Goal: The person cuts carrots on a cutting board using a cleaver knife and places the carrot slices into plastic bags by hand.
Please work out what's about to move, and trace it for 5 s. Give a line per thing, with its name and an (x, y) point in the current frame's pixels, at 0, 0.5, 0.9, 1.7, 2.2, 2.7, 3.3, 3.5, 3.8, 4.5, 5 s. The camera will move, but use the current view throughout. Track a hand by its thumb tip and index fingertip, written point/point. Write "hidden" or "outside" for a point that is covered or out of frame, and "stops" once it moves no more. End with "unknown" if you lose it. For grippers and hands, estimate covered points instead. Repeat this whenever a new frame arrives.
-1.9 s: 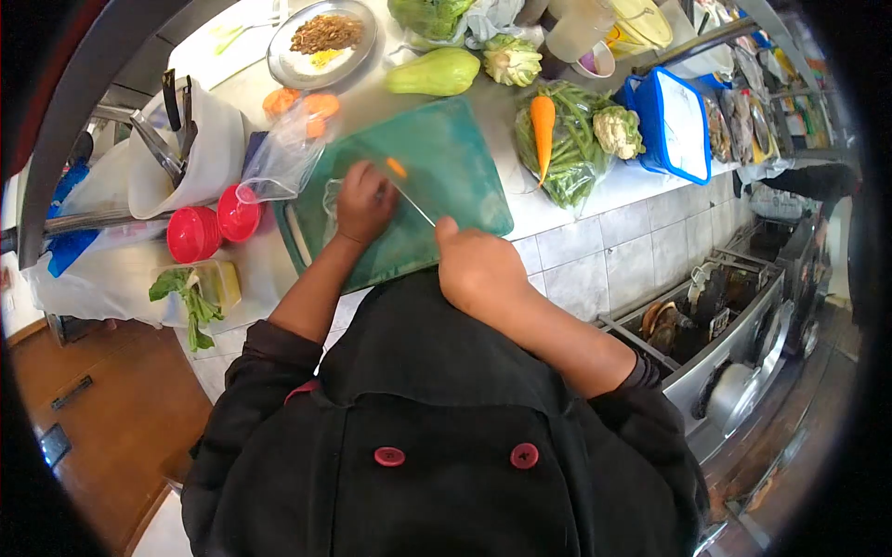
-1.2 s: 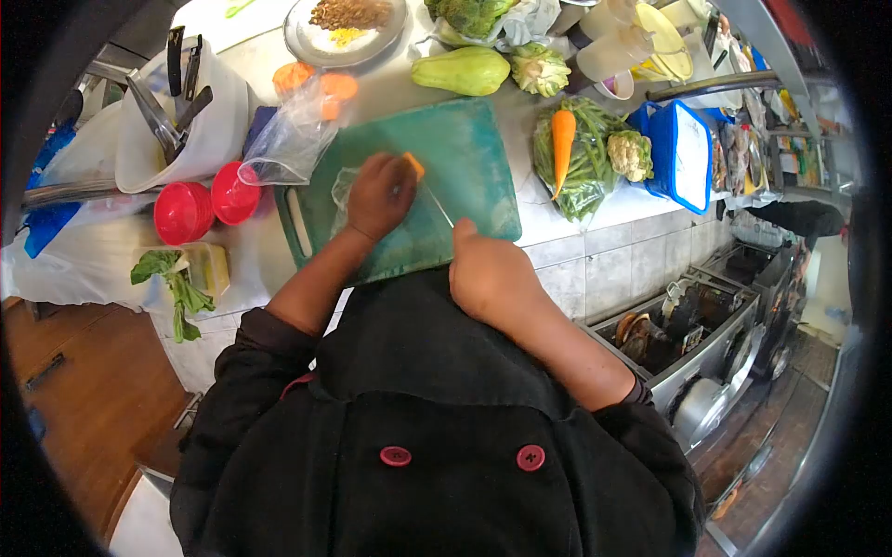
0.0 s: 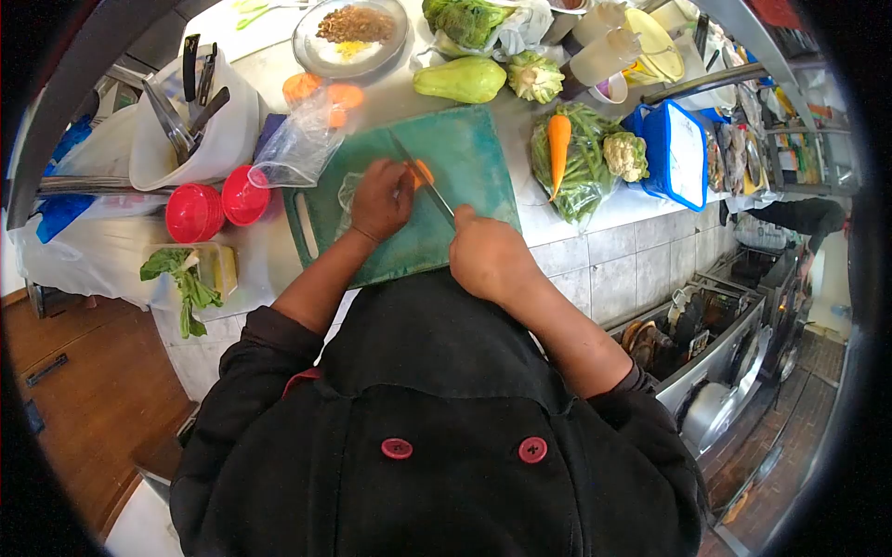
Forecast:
cleaver with dark wooden handle: (422, 178) (409, 158) (417, 163) (417, 166) (419, 151) (436, 180) (434, 193) (430, 192) (428, 187) (406, 155) (436, 183)
small clear plastic bag: (347, 195) (346, 193) (345, 195) (345, 196) (346, 193) (344, 193) (346, 194) (346, 195) (345, 194) (344, 191) (357, 226)
left hand: (409, 174)/(406, 166) (408, 178)/(406, 164) (404, 182)/(401, 167) (407, 182)/(404, 166) (409, 181)/(404, 168) (404, 175)/(397, 170) (407, 180)/(400, 169) (407, 179)/(400, 167) (407, 177)/(403, 167) (406, 183)/(401, 173) (354, 211)/(350, 202)
right hand: (469, 237)/(470, 224) (443, 211)/(446, 202) (456, 213)/(457, 200) (450, 224)/(456, 211) (438, 196)/(446, 187) (465, 225)/(471, 217) (467, 242)/(474, 233) (466, 249)/(474, 236) (461, 244)/(470, 231) (433, 209)/(440, 200) (472, 233)/(477, 224)

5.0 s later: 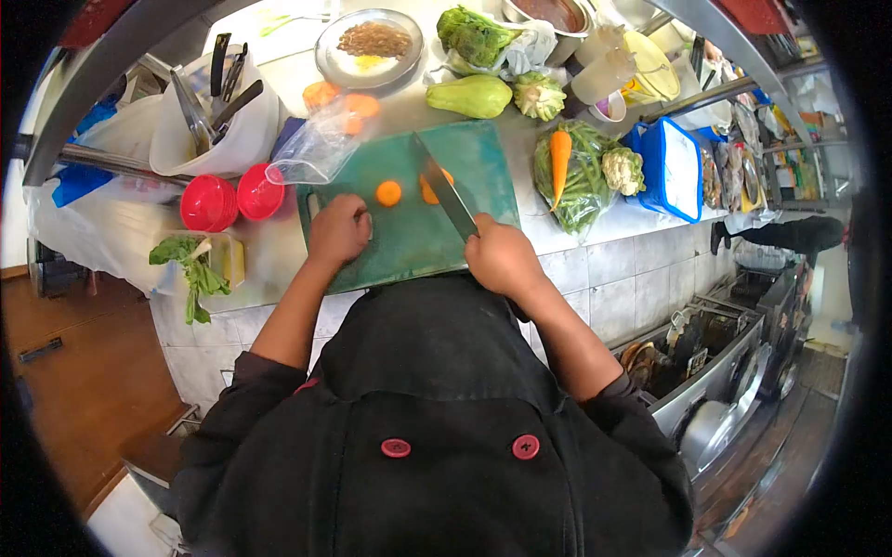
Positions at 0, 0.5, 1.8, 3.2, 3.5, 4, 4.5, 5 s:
cleaver with dark wooden handle: (445, 188) (493, 207) (559, 201) (434, 239) (489, 253) (484, 267) (446, 283) (444, 255)
small clear plastic bag: (367, 227) hidden (350, 258) (366, 232) (407, 219) (392, 277) stops
cut carrot pieces: (435, 187) (435, 187) (435, 187) (391, 193) (437, 175) (419, 219) stops
left hand: (365, 213)/(362, 204) (404, 206)/(397, 180) (364, 220)/(352, 207) (384, 190)/(377, 179) (436, 180)/(423, 176) (416, 233)/(404, 221) stops
right hand: (477, 235)/(481, 228) (518, 244)/(524, 245) (526, 242)/(527, 239) (474, 251)/(481, 241) (506, 268)/(512, 260) (494, 278)/(499, 272) (480, 288)/(484, 279) (465, 258)/(471, 248)

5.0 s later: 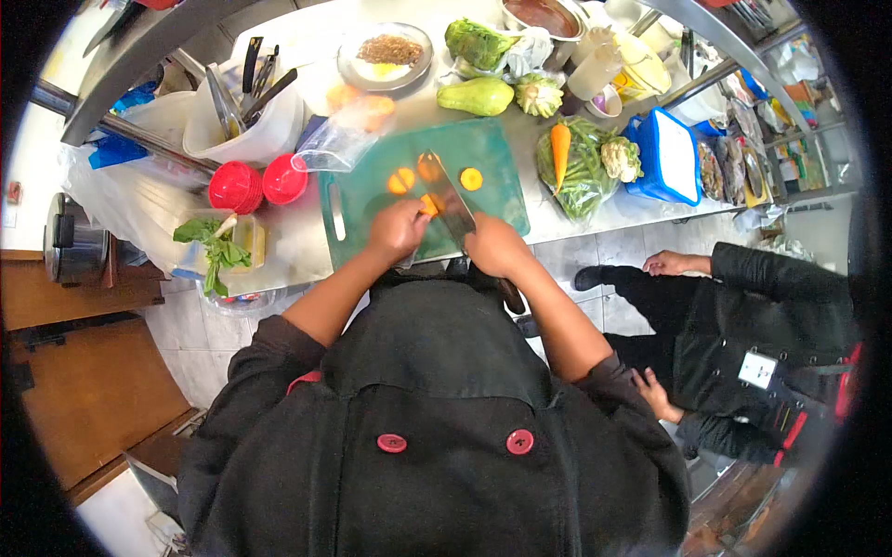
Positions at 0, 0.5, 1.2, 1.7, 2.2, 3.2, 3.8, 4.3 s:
cleaver with dark wooden handle: (449, 199) (489, 190) (449, 164) (451, 145) (510, 160) (518, 141) stops
small clear plastic bag: (407, 259) (404, 209) (407, 212) (385, 207) (336, 232) (368, 222) (373, 220) (376, 226)
cut carrot pieces: (428, 203) (433, 164) (427, 164) (426, 169) (426, 169) (411, 174) (500, 159) (510, 214)
left hand: (427, 214)/(423, 204) (428, 169)/(424, 158) (430, 170)/(423, 156) (405, 162)/(397, 152) (343, 184)/(349, 179) (370, 182)/(376, 159) (397, 194)/(397, 177) (402, 192)/(403, 174)
right hand: (474, 235)/(479, 228) (509, 231)/(513, 224) (479, 207)/(481, 204) (484, 188)/(482, 177) (513, 212)/(524, 187) (424, 168)/(421, 159) (501, 135)/(495, 141) (499, 178)/(502, 190)

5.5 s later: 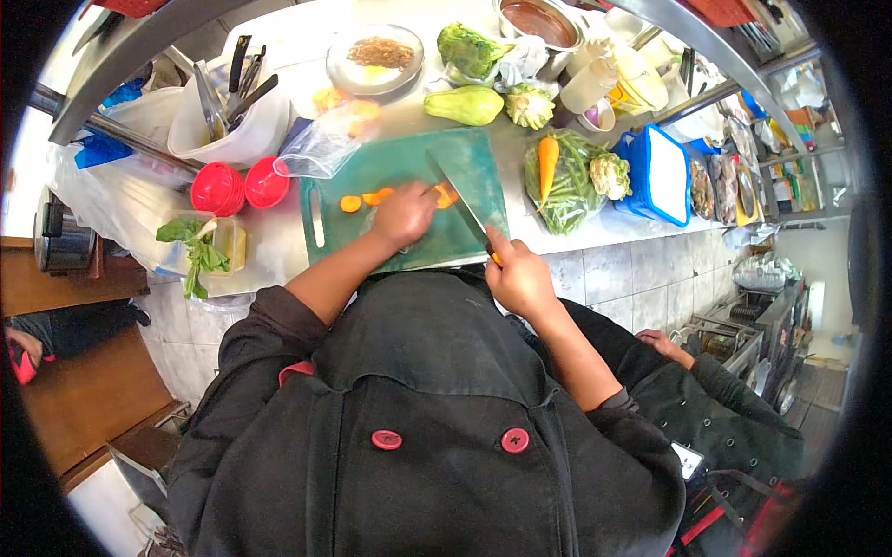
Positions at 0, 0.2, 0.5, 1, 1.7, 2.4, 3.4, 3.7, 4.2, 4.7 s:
cleaver with dark wooden handle: (460, 199) (453, 201) (447, 191) (462, 168) (450, 145) stops
small clear plastic bag: hidden hidden hidden (363, 224) hidden hidden hidden hidden (347, 249) (348, 232)
cut carrot pieces: (496, 259) (490, 262) (496, 246) (505, 220) (497, 172) (433, 202) (449, 190) (448, 192) (439, 214) (427, 222)
left hand: (431, 205)/(433, 197) (432, 203)/(434, 196) (431, 203)/(435, 195) (382, 183)/(383, 167) (387, 204)/(382, 199) (384, 209)/(378, 208) (379, 213)/(378, 212) (376, 212)/(378, 209) (365, 196)/(368, 197) (370, 175)/(376, 170)
right hand: (493, 257)/(492, 224) (489, 257)/(486, 227) (479, 247)/(478, 217) (500, 210)/(502, 193) (486, 169)/(492, 165) (427, 202)/(443, 185) (465, 165)/(445, 170) (476, 155)/(436, 163) (470, 175)/(427, 183) (461, 183)/(423, 189)

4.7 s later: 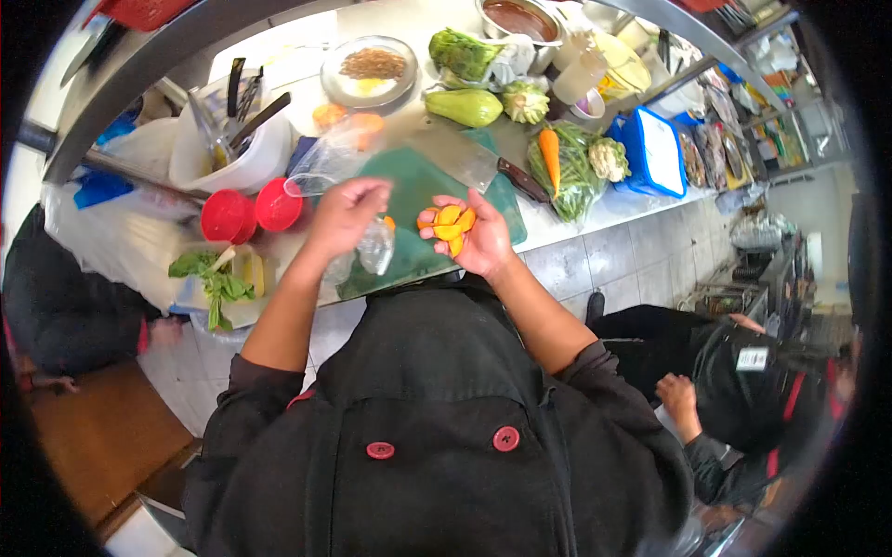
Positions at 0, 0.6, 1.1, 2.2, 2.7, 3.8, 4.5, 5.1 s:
small clear plastic bag: (371, 246) (451, 207) (476, 188) hidden (459, 209) (456, 191) (455, 182) (456, 195)
cut carrot pieces: (450, 226) (500, 180) (495, 168) (480, 190) (462, 200) (460, 203) (452, 187) (459, 193)
left hand: (386, 187)/(390, 181) (458, 120)/(487, 132) (492, 179)/(478, 172) (472, 188)/(472, 183) (410, 222)/(398, 209) (469, 200)/(461, 203) (464, 154)/(445, 155) (456, 189)/(450, 184)
right hand: (474, 184)/(438, 194) (502, 170)/(492, 163) (489, 161)/(485, 165) (470, 171)/(462, 174) (484, 192)/(475, 166) (484, 225)/(474, 215) (483, 168)/(475, 157) (480, 178)/(473, 173)

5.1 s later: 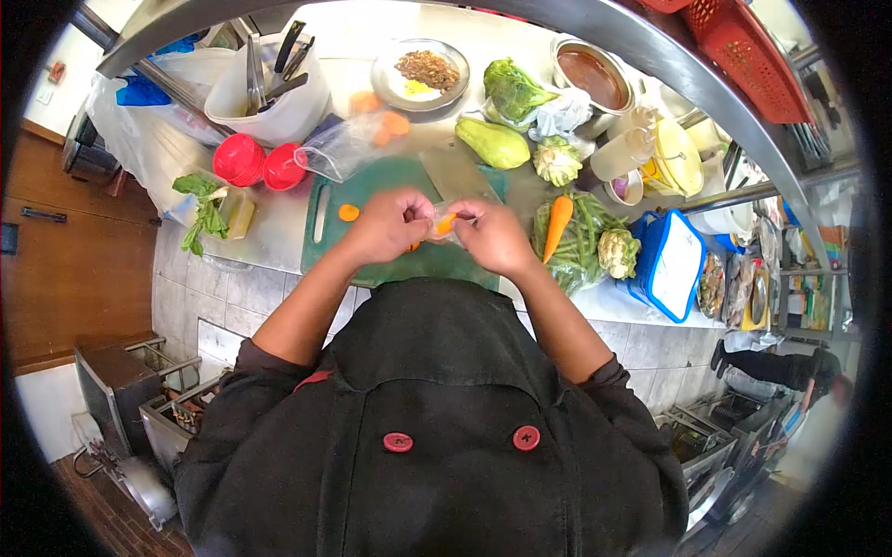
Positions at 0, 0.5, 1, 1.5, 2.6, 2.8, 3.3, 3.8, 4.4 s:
cleaver with dark wooden handle: (457, 175) (457, 175) (457, 175) (457, 175) (497, 217) (494, 250) (481, 261) (483, 234) (478, 268)
small clear plastic bag: (442, 226) (441, 214) (454, 199) (369, 141) (390, 162) stops
cut carrot pieces: (443, 226) (430, 226) (441, 225) (417, 134) (405, 136) stops
whole carrot: (557, 224) (557, 224) (560, 221) (561, 217) (446, 261) (449, 252) (451, 253) (446, 237) (426, 268)
left hand: (427, 221)/(425, 214) (422, 200)/(420, 192) (439, 154)/(439, 150) (366, 109)/(349, 83) (445, 275)/(448, 244) (448, 265)/(454, 236) (448, 265)/(455, 238) (447, 247)/(442, 211) (425, 285)/(416, 268)
right hand: (456, 219)/(454, 212) (464, 213)/(464, 200) (514, 182)/(513, 168) (554, 235)/(568, 225) (513, 281)/(517, 268) (507, 310)/(519, 307) (500, 317)/(510, 312) (492, 284)/(502, 279) (490, 323)/(503, 319)

